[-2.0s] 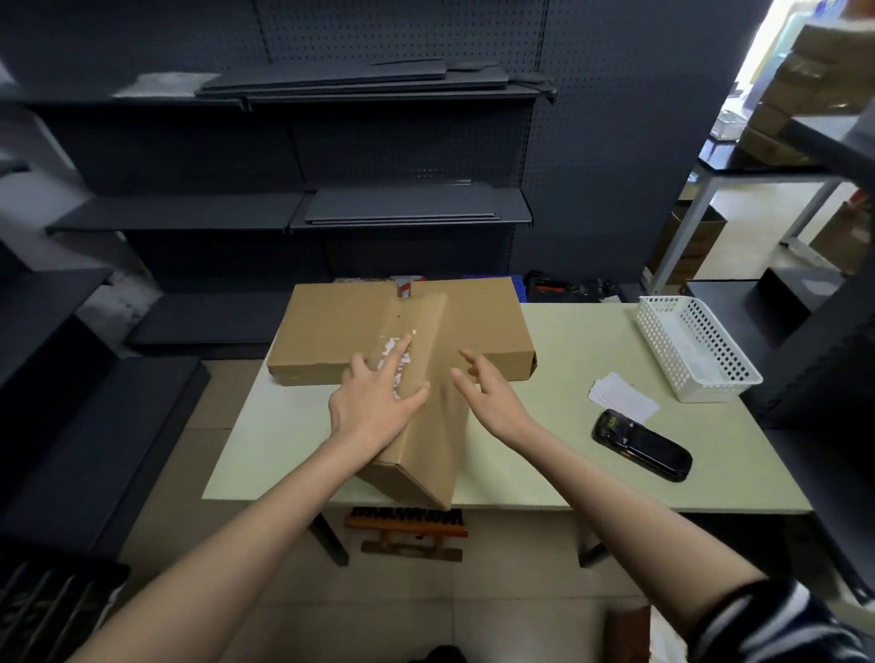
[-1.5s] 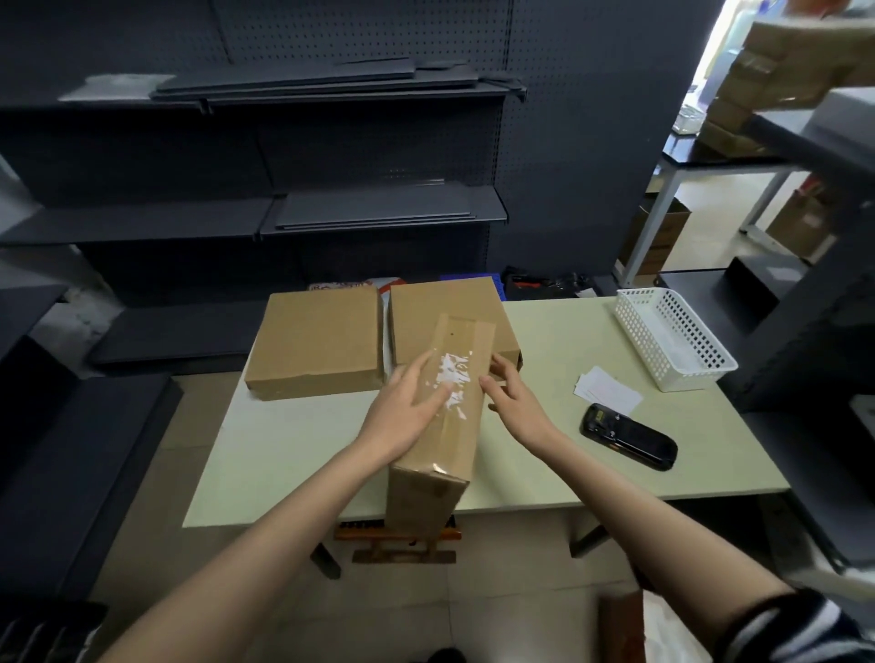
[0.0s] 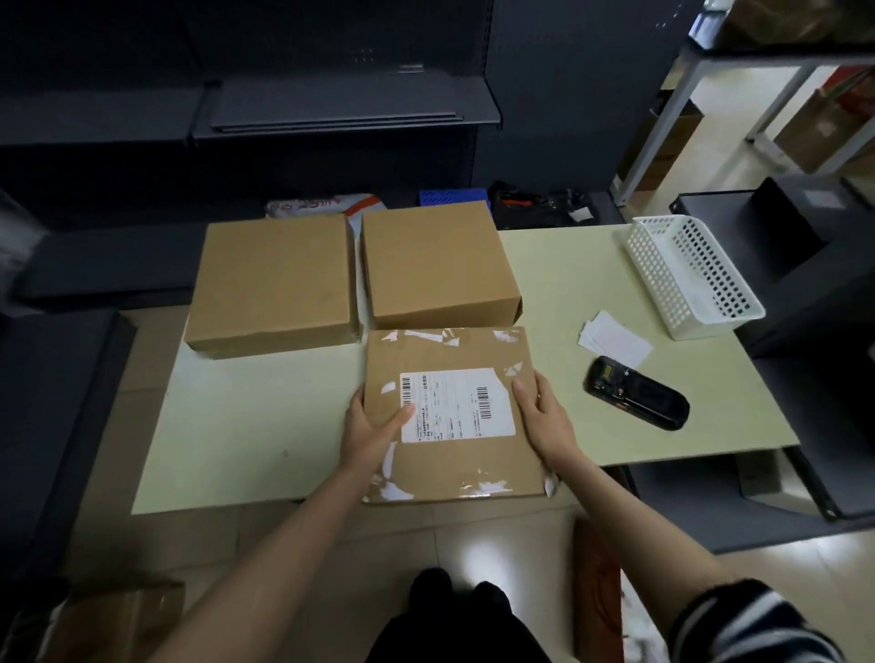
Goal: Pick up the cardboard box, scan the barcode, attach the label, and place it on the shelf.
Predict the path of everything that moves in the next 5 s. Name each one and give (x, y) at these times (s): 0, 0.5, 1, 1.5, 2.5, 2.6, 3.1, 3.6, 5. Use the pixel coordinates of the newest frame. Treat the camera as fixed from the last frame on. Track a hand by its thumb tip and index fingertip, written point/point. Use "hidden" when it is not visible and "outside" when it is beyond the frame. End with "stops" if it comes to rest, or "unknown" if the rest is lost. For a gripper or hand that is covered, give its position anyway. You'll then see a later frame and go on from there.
taped cardboard box with torn label marks: (453, 413) (455, 410) (513, 414) (531, 409) (543, 400) (544, 397) (540, 395) (543, 396) (524, 404)
black handheld barcode scanner: (636, 392) (636, 392) (639, 390) (636, 388) (694, 353) (697, 356) (720, 396) (725, 393) (675, 408)
left hand: (413, 409)/(373, 384) (411, 411)/(377, 379) (484, 419)/(432, 386) (503, 418)/(455, 388) (520, 380)/(484, 345) (524, 374)/(487, 337) (527, 367)/(494, 324) (531, 369)/(496, 324) (494, 406)/(455, 389)
right hand: (518, 381)/(526, 369) (526, 377)/(531, 370) (616, 389)/(624, 369) (627, 410)/(641, 372) (687, 376)/(689, 331) (695, 381)/(690, 329) (721, 423)/(699, 365) (724, 419)/(699, 360) (668, 432)/(665, 385)

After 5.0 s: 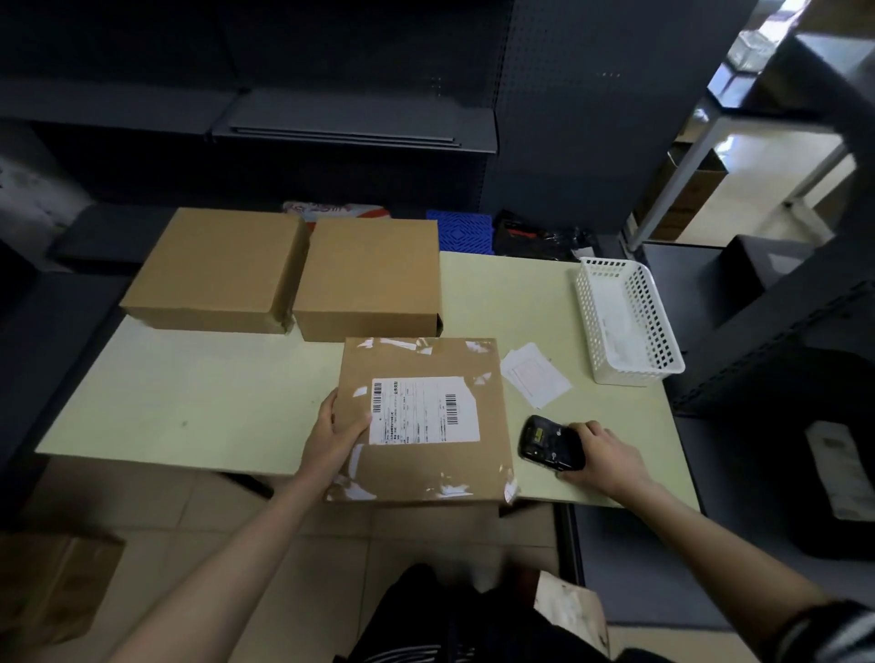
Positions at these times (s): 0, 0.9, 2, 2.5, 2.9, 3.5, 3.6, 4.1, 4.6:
white sticker label with red print: (536, 375) (536, 375) (534, 357) (435, 352) (418, 354) (435, 384) (441, 392) (452, 412) (452, 408)
left hand: (371, 411)/(345, 389) (392, 404)/(367, 378) (392, 399)/(377, 377) (420, 359)/(427, 364) (403, 353)/(405, 360) (420, 385)/(419, 389) (417, 386)/(418, 388) (411, 375)/(414, 378) (408, 387)/(413, 389)
right hand: (556, 472)/(568, 425) (532, 388)/(547, 370) (550, 349)/(554, 361) (450, 357)/(449, 369) (445, 360)/(442, 361) (445, 348)/(441, 354) (445, 354)/(442, 363) (438, 373)/(438, 376) (435, 371)/(437, 373)

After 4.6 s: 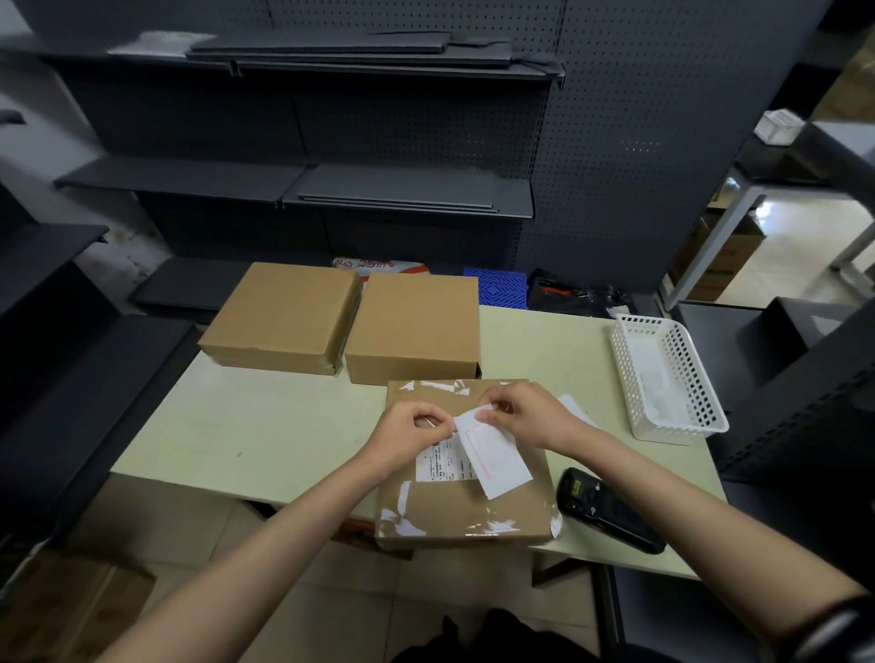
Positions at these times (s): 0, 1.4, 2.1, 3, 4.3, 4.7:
white sticker label with red print: (492, 450) (478, 432) (570, 397) (710, 436) (497, 374) (473, 387)
translucent label backing paper: hidden hidden (508, 392) (664, 383) (663, 391) (663, 391)
left hand: (452, 427)/(457, 429) (475, 417)/(480, 423) (478, 397)/(481, 403) (686, 361)/(689, 364) (471, 384)/(464, 393) (448, 385)/(440, 401)
right hand: (477, 413)/(478, 416) (477, 417)/(474, 418) (616, 405)/(611, 409) (734, 453)/(733, 455) (528, 376)/(532, 376) (503, 388)/(507, 400)

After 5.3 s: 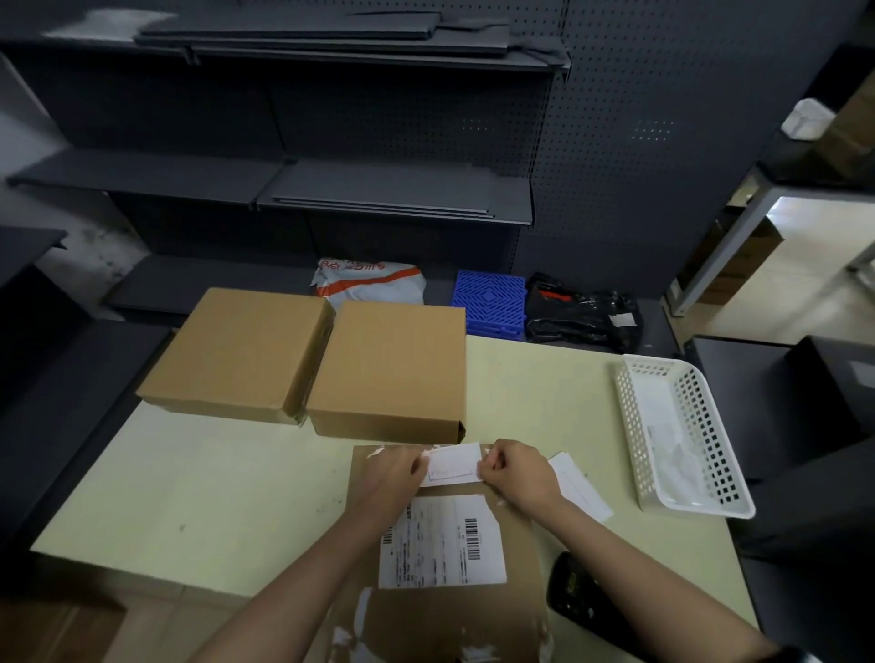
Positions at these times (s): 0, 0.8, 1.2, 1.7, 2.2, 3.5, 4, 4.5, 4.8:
taped cardboard box with torn label marks: (440, 554) (440, 554) (440, 554) (424, 554) (430, 583) outside outside outside outside
white sticker label with red print: (450, 465) (452, 464) (437, 467) (425, 468) (418, 478) outside outside outside outside
left hand: (422, 452)/(413, 480) (434, 494)/(438, 460) (419, 491)/(400, 442) (359, 521)/(332, 510) (333, 575)/(304, 550) outside outside unknown
right hand: (484, 466)/(491, 475) (475, 493)/(464, 455) (501, 483)/(514, 439) (490, 502)/(496, 477) (496, 493)/(498, 460) outside outside outside outside

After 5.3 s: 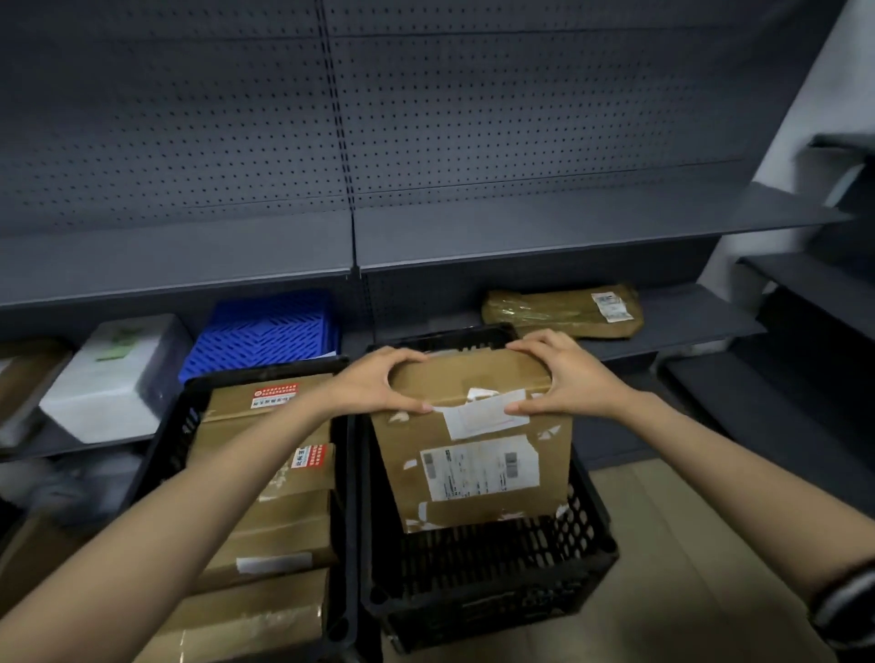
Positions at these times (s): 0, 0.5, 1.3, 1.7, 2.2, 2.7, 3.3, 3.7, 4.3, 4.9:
taped cardboard box with torn label marks: (476, 440) (467, 463) (456, 468) (460, 467) (456, 457) (456, 457) (456, 457) hidden hidden hidden
white sticker label with red print: (485, 414) (472, 450) (461, 456) (466, 456) (470, 451) hidden hidden hidden hidden hidden
left hand: (433, 405)/(430, 355) (438, 451)/(435, 396) (429, 461)/(420, 414) (430, 457)/(423, 417) (473, 437)/(471, 423) (564, 473)/(558, 459) outside unknown
right hand: (505, 406)/(506, 339) (496, 447)/(494, 389) (485, 457)/(479, 401) (494, 455)/(485, 406) (518, 446)/(517, 426) (625, 482)/(624, 468) outside unknown

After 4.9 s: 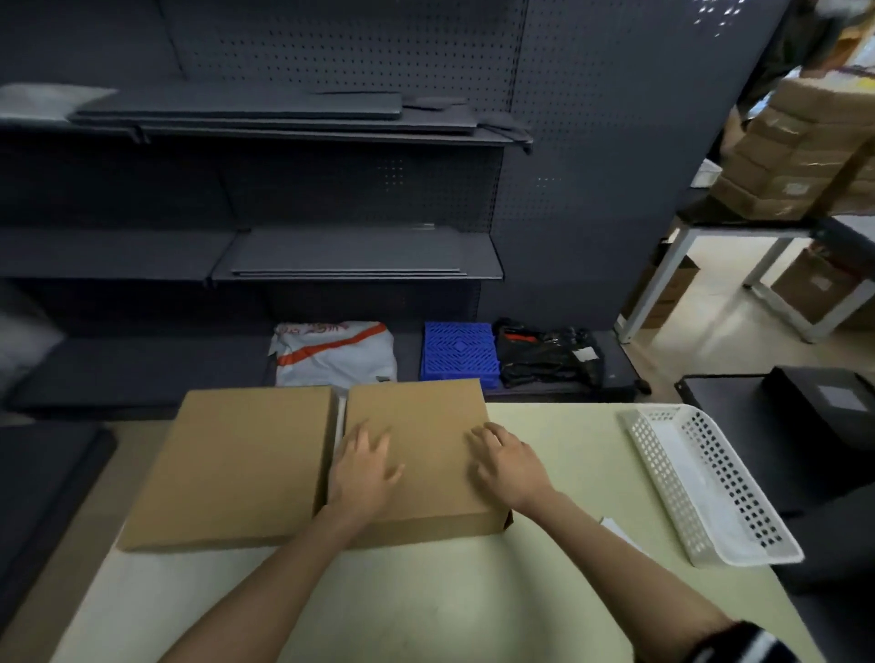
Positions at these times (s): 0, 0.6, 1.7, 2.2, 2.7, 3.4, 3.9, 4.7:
plain cardboard box with shipping label: (424, 458) (434, 486) (456, 618) (462, 621) (439, 621) (462, 652) (546, 637) (434, 620)
left hand: (404, 457)/(390, 419) (414, 500)/(394, 463) outside/(345, 617) outside/(361, 628) (381, 652)/(351, 594) (479, 654)/(431, 567) (533, 633)/(521, 580) (386, 641)/(338, 603)
right hand: (476, 458)/(475, 424) (485, 495)/(483, 452) (520, 651)/(531, 579) (532, 657)/(561, 582) (499, 658)/(511, 594) (483, 582)/(506, 518) (598, 619)/(627, 551) (518, 612)/(522, 584)

